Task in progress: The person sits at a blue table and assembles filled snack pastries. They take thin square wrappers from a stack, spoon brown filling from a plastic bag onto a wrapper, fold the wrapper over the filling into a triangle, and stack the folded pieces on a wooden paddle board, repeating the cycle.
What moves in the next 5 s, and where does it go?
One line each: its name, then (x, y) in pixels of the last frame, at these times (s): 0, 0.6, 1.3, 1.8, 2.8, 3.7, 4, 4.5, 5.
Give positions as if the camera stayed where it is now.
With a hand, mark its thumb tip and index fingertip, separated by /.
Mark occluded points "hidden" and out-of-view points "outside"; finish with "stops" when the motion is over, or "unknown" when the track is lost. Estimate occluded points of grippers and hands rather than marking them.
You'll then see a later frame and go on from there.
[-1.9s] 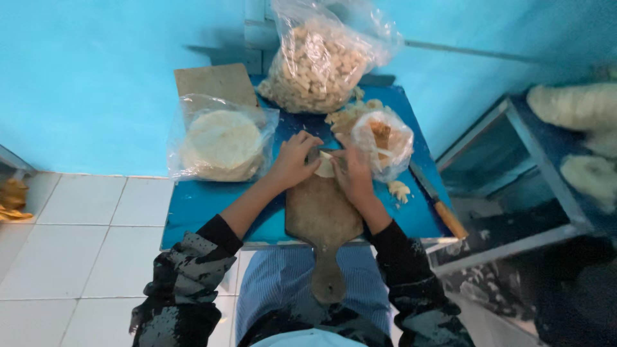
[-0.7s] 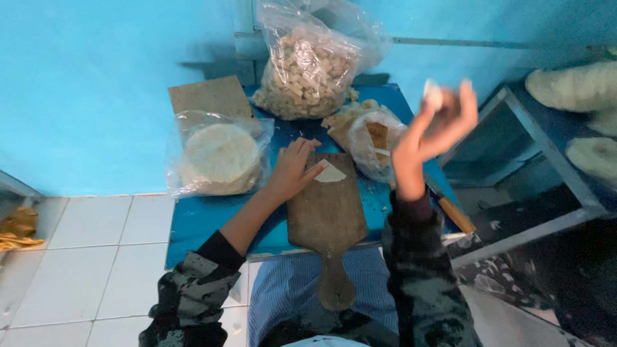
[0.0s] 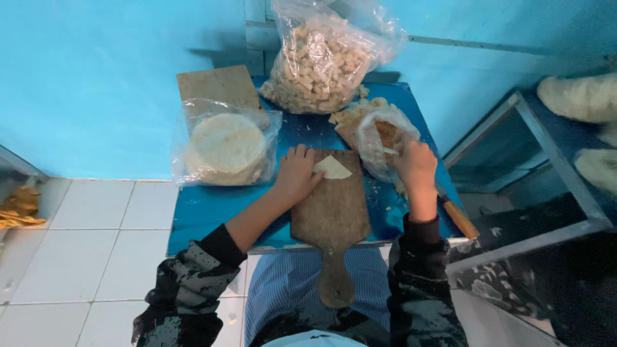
small white plastic spoon: (389, 150) (390, 145) (392, 138) (403, 134) (396, 141) (386, 141) (349, 158) (346, 162) (343, 163)
left hand: (323, 174)/(311, 159) (315, 172)/(310, 164) (314, 173)/(307, 163) (312, 170)/(313, 162) (312, 167)/(308, 161) (316, 170)/(310, 165) (316, 169)/(313, 163) (316, 165)/(316, 160) (319, 163)/(318, 155)
right hand: (399, 151)/(403, 144) (386, 141)/(390, 122) (416, 137)/(429, 126) (432, 136)/(446, 129) (418, 134)/(428, 121) (417, 138)/(426, 128) (375, 153)/(380, 138) (368, 159)/(371, 147) (366, 163)/(367, 150)

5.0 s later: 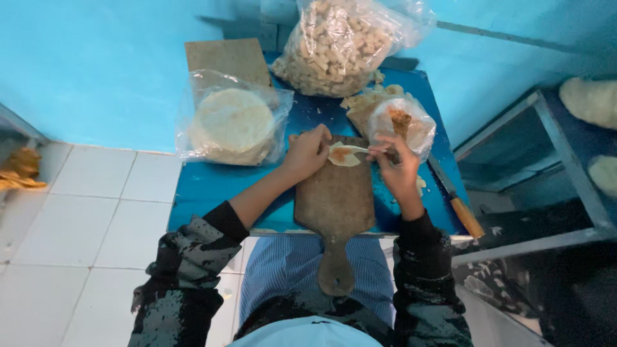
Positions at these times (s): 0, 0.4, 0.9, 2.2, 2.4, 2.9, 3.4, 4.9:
small white plastic spoon: (352, 149) (350, 149) (349, 151) (404, 146) stops
left hand: (327, 148)/(327, 138) (323, 146)/(323, 136) (322, 147)/(321, 137) (334, 154)/(337, 148) (340, 155)/(340, 152) (337, 157)/(339, 150) (336, 162)/(334, 156) (328, 154)/(329, 151)
right hand: (375, 151)/(378, 138) (370, 153)/(369, 140) (369, 157)/(365, 149) (356, 159)/(359, 137) (357, 154)/(357, 132) (345, 161)/(350, 132) (344, 158)/(344, 127) (336, 155)/(338, 123)

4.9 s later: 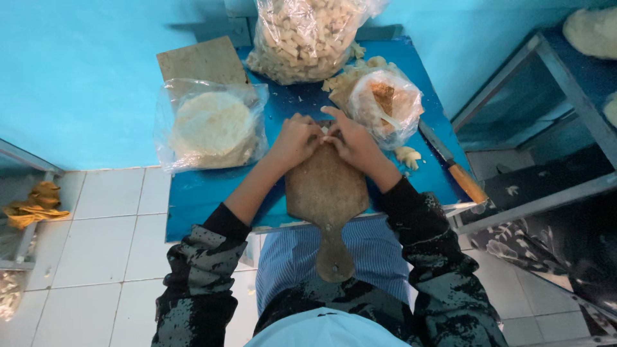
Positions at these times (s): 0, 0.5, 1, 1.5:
left hand: (322, 141)/(322, 137) (318, 139)/(322, 137) (321, 137)/(323, 131) (313, 121)/(316, 112)

